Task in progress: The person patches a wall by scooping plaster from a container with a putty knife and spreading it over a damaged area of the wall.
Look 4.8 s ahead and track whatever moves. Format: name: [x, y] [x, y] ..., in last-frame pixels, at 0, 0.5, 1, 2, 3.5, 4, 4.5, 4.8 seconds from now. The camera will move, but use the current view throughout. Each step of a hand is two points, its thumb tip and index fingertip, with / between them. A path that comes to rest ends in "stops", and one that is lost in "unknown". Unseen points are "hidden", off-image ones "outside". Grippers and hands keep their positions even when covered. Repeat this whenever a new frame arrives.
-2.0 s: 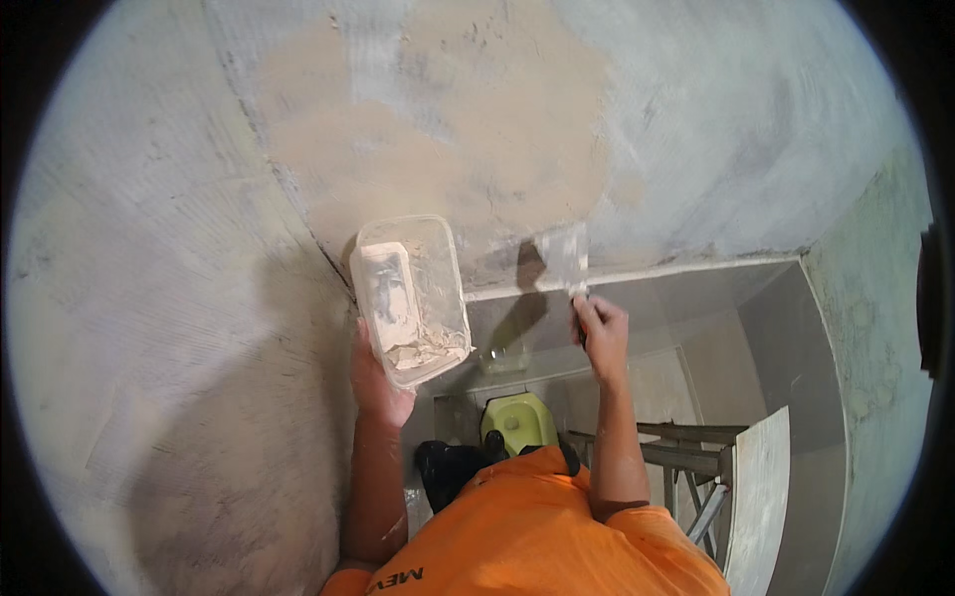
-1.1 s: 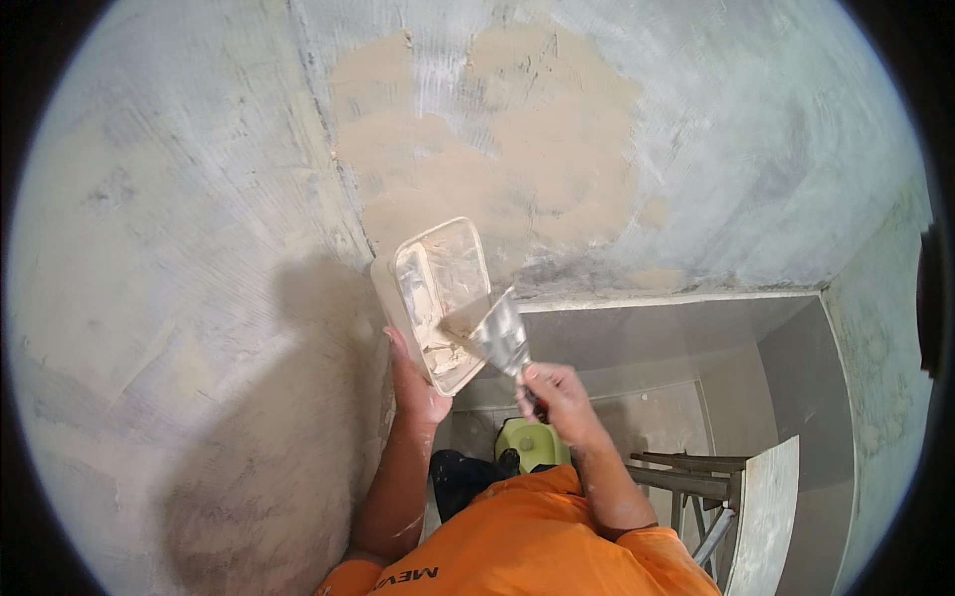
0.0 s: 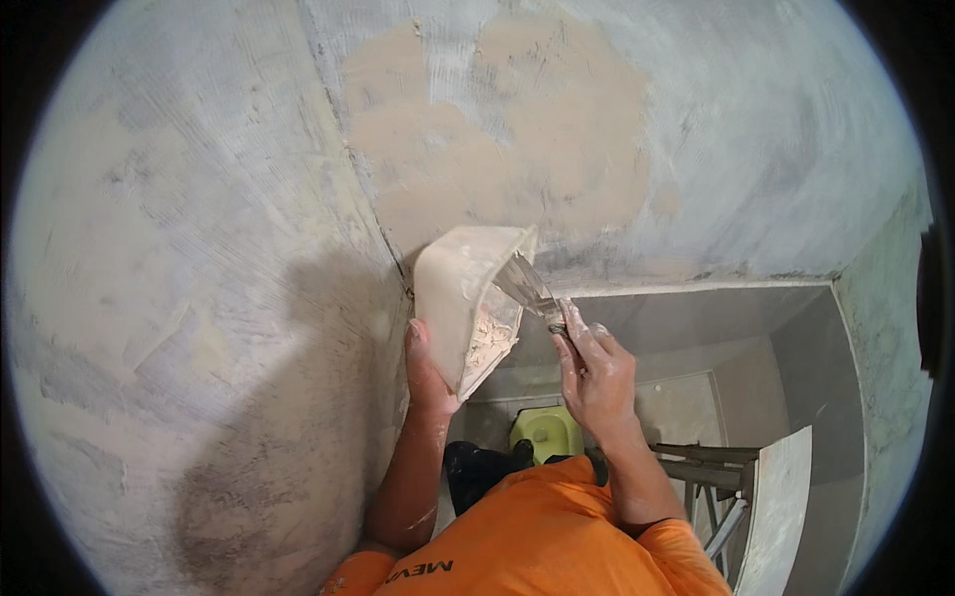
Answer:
putty knife with red and black handle: [543, 305] [504, 360] [494, 387] [509, 386] [624, 332] [578, 282] [592, 319] [578, 289]
left hand: [405, 315]/[449, 290] [412, 320]/[449, 297] [421, 320]/[453, 303] [404, 314]/[449, 289] [424, 308]/[463, 291] [417, 313]/[454, 297] [421, 317]/[458, 303] [411, 313]/[450, 300]
right hand: [562, 347]/[567, 309] [517, 388]/[525, 363] [503, 401]/[489, 398] [554, 426]/[534, 380] [634, 349]/[605, 369] [589, 299]/[596, 296] [597, 330]/[604, 333] [584, 304]/[592, 313]

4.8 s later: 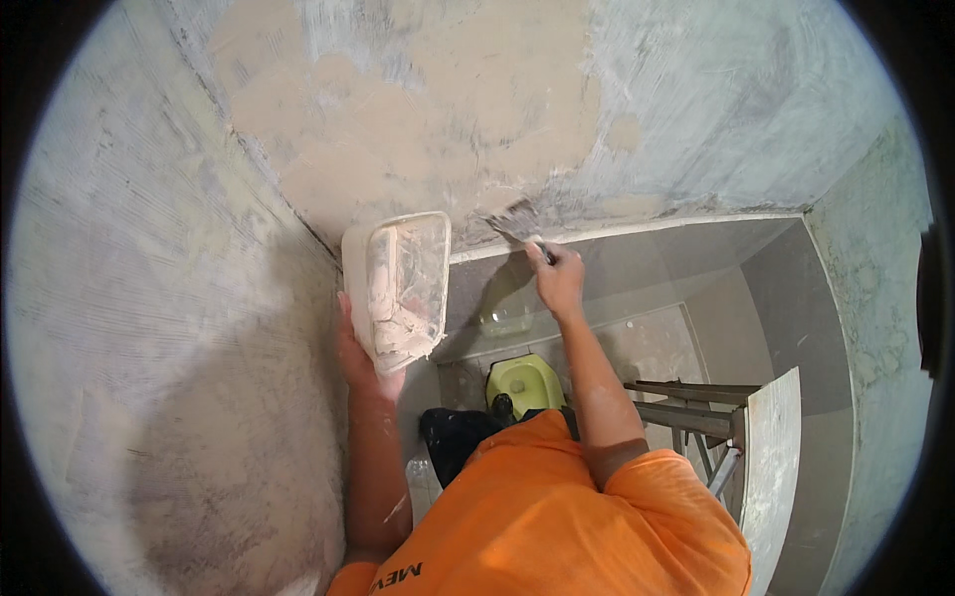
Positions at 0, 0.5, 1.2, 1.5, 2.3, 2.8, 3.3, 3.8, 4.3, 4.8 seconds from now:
translucent plastic plaster container: [397, 289] [399, 289] [391, 278] [395, 276] [393, 289] [400, 288] [388, 273] [407, 269] [458, 210] [470, 228]
putty knife with red and black handle: [524, 237] [508, 218] [551, 243] [548, 288] [482, 351] [453, 384] [516, 321] [659, 200] [646, 99] [673, 96]
left hand: [336, 296]/[377, 272] [340, 296]/[380, 272] [336, 308]/[375, 283] [331, 315]/[384, 284] [332, 334]/[369, 280] [339, 316]/[368, 279] [340, 315]/[378, 273] [344, 317]/[382, 267] [375, 251]/[430, 209] [385, 256]/[450, 215]
right hand: [532, 253]/[543, 261] [516, 243]/[524, 255] [549, 249]/[540, 270] [548, 298]/[547, 319] [508, 384]/[512, 366] [470, 402]/[492, 410] [558, 333]/[537, 390] [664, 224]/[651, 229] [673, 123]/[689, 134] [687, 123]/[686, 162]

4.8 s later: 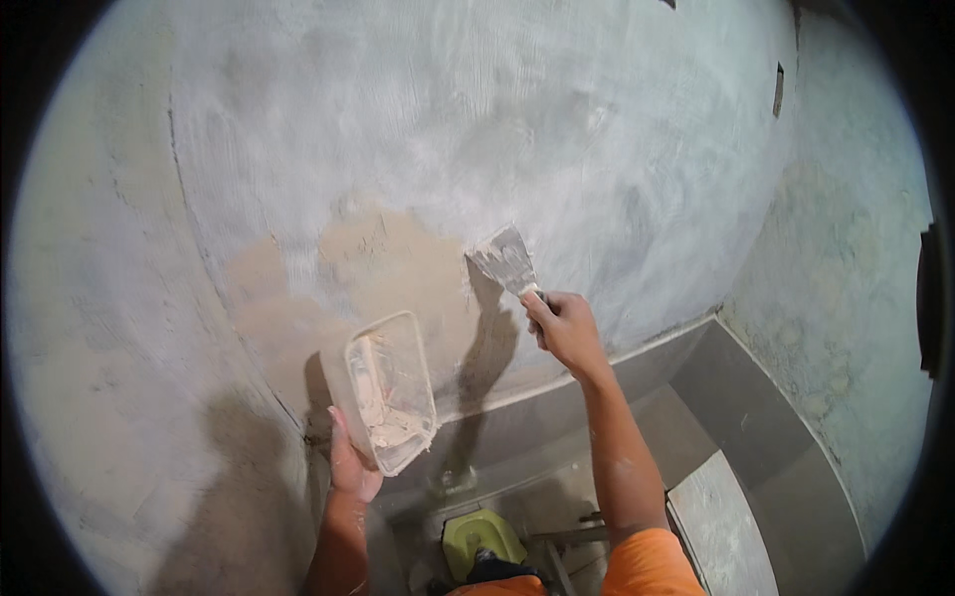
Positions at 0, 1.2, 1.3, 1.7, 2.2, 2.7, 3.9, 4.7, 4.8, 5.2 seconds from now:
translucent plastic plaster container: [382, 393] [370, 404] [367, 399] [363, 400] [372, 403] [359, 419] [367, 410] [368, 426] [372, 432] [382, 429]
putty knife with red and black handle: [519, 280] [524, 329] [484, 293] [501, 398] [476, 294] [484, 368] [482, 285] [492, 381] [501, 408] [449, 461]
left hand: [326, 407]/[370, 384] [327, 429]/[355, 403] [323, 427]/[353, 399] [320, 427]/[349, 401] [324, 424]/[354, 402] [322, 442]/[342, 418] [325, 432]/[352, 407] [329, 447]/[351, 423] [330, 453]/[352, 430] [333, 451]/[368, 421]
right hand: [530, 298]/[536, 326] [523, 348]/[521, 374] [492, 313]/[487, 339] [503, 404]/[501, 421] [479, 311]/[473, 331] [495, 381]/[496, 394] [488, 297]/[481, 321] [501, 386]/[494, 408] [508, 411]/[501, 434] [462, 470]/[468, 496]

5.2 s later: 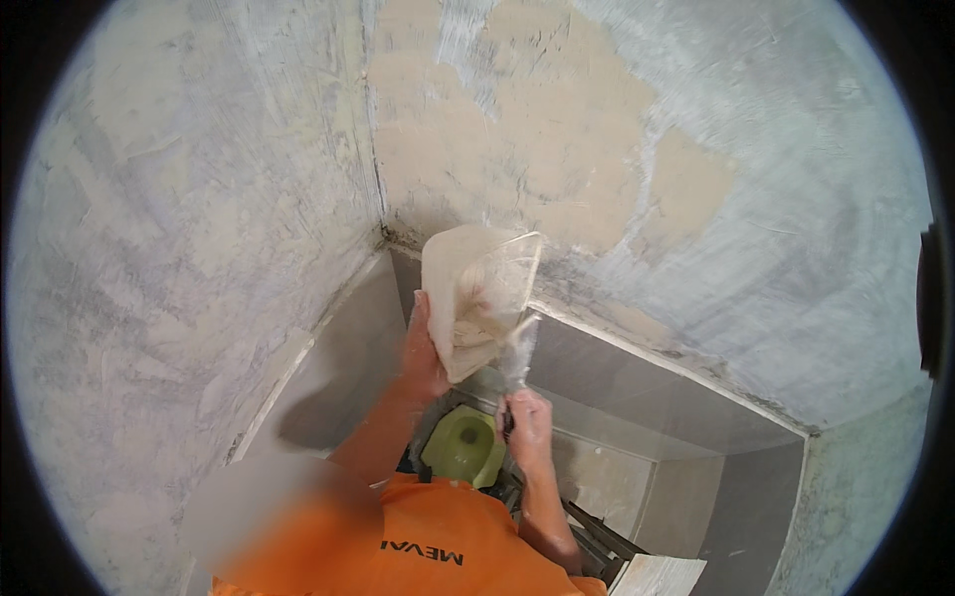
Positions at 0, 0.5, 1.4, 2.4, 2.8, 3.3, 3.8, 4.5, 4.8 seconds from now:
translucent plastic plaster container: [476, 299] [461, 254] [471, 294] [477, 282] [481, 283] [482, 289] [470, 286] [501, 321] [499, 336]
putty knife with red and black handle: [515, 372] [496, 390] [511, 386] [629, 305] [600, 322] [631, 307] [667, 299] [515, 377] [498, 391]
left hand: [412, 290]/[469, 282] [399, 256]/[453, 238] [433, 305]/[451, 283] [432, 288]/[466, 273] [436, 290]/[466, 272] [434, 293]/[464, 279] [425, 295]/[456, 277] [448, 316]/[479, 309] [455, 323]/[496, 322]
right hand: [518, 391]/[504, 416] [502, 408]/[510, 422] [518, 416]/[522, 406] [633, 331]/[647, 319] [610, 348]/[618, 342] [623, 320]/[609, 340] [663, 314]/[640, 323] [522, 408]/[534, 390] [504, 403]/[503, 403]

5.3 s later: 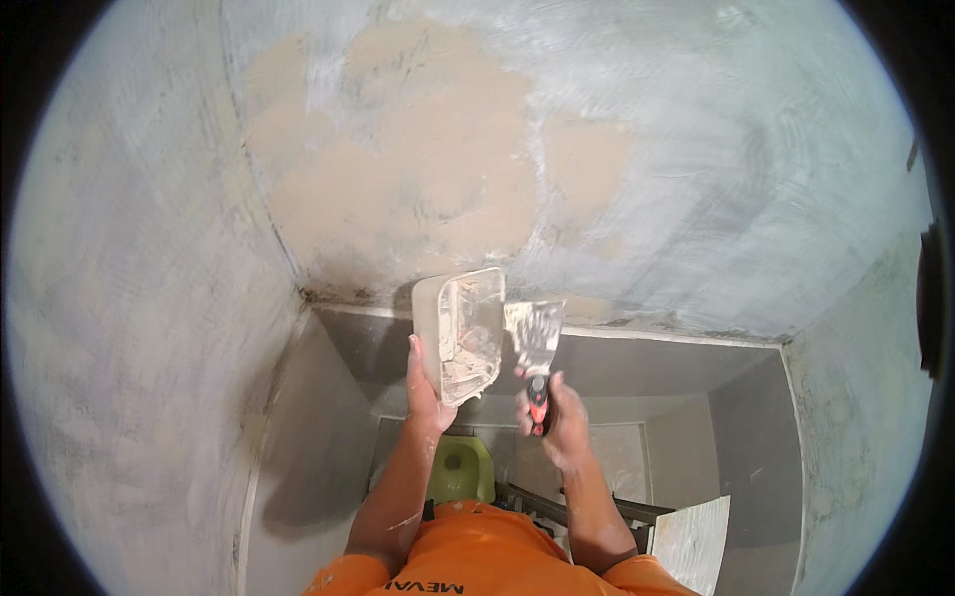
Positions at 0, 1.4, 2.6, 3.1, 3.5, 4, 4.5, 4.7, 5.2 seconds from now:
translucent plastic plaster container: [460, 334] [422, 339] [435, 338] [424, 344] [433, 342] [436, 337] [444, 337] [439, 338] [422, 340]
putty knife with red and black handle: [536, 364] [573, 299] [578, 344] [596, 284] [547, 335] [604, 302] [619, 351] [613, 291] [579, 367]
left hand: [415, 338]/[457, 322] [379, 349]/[405, 329] [390, 344]/[419, 326] [378, 351]/[407, 330] [388, 346]/[416, 330] [391, 342]/[418, 325] [400, 339]/[426, 325] [397, 341]/[425, 328] [380, 346]/[409, 330]
right hand: [544, 381]/[520, 376] [572, 301]/[560, 323] [579, 351]/[569, 372] [601, 290]/[581, 314] [547, 343]/[533, 367] [605, 306]/[590, 330] [621, 356]/[601, 371] [617, 297]/[596, 312] [581, 371]/[568, 387]

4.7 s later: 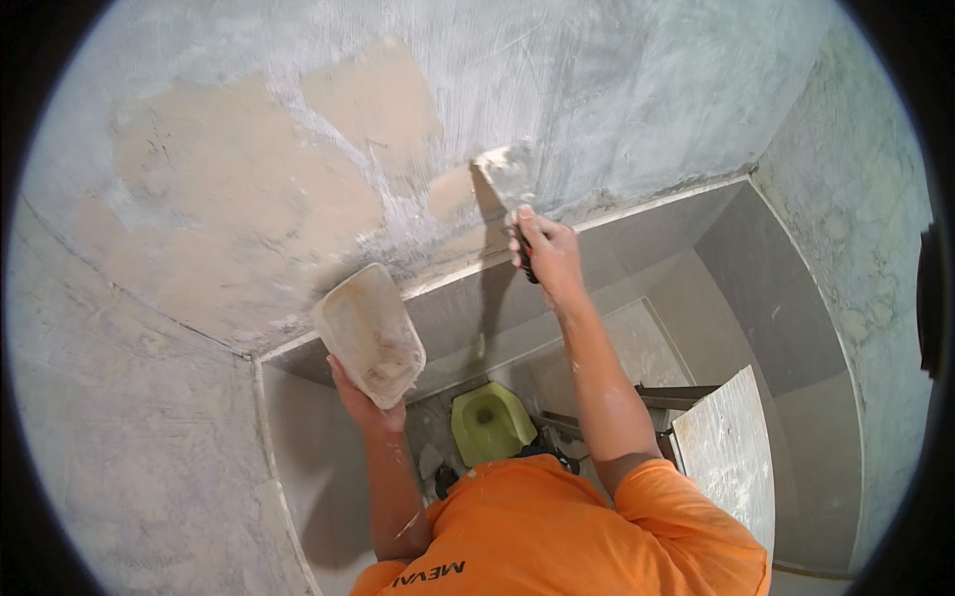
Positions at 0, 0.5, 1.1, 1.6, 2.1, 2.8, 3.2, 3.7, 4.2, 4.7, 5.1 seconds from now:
translucent plastic plaster container: [369, 335] [356, 344] [333, 363] [331, 367] [351, 358] [391, 347] [375, 336] [362, 349] [346, 356] [334, 364] [322, 368]
putty knife with red and black handle: [516, 204] [534, 288] [501, 218] [474, 266] [451, 351] [427, 385] [429, 399] [475, 263] [434, 278] [462, 258] [488, 293]
left hand: [330, 360]/[353, 331] [320, 372]/[341, 340] [300, 396]/[319, 360] [298, 396]/[317, 363] [311, 389]/[334, 352] [343, 377]/[374, 344] [336, 366]/[369, 331] [324, 378]/[346, 342] [311, 387]/[329, 350] [301, 397]/[318, 360] [290, 401]/[304, 363]
right hand: [523, 209]/[510, 233] [537, 292]/[532, 313] [505, 225]/[500, 259] [475, 272]/[488, 296] [461, 375]/[473, 379] [448, 408]/[462, 404] [443, 396]/[450, 435] [478, 290]/[483, 284] [456, 295]/[469, 280] [460, 268]/[462, 291] [489, 300]/[493, 322]

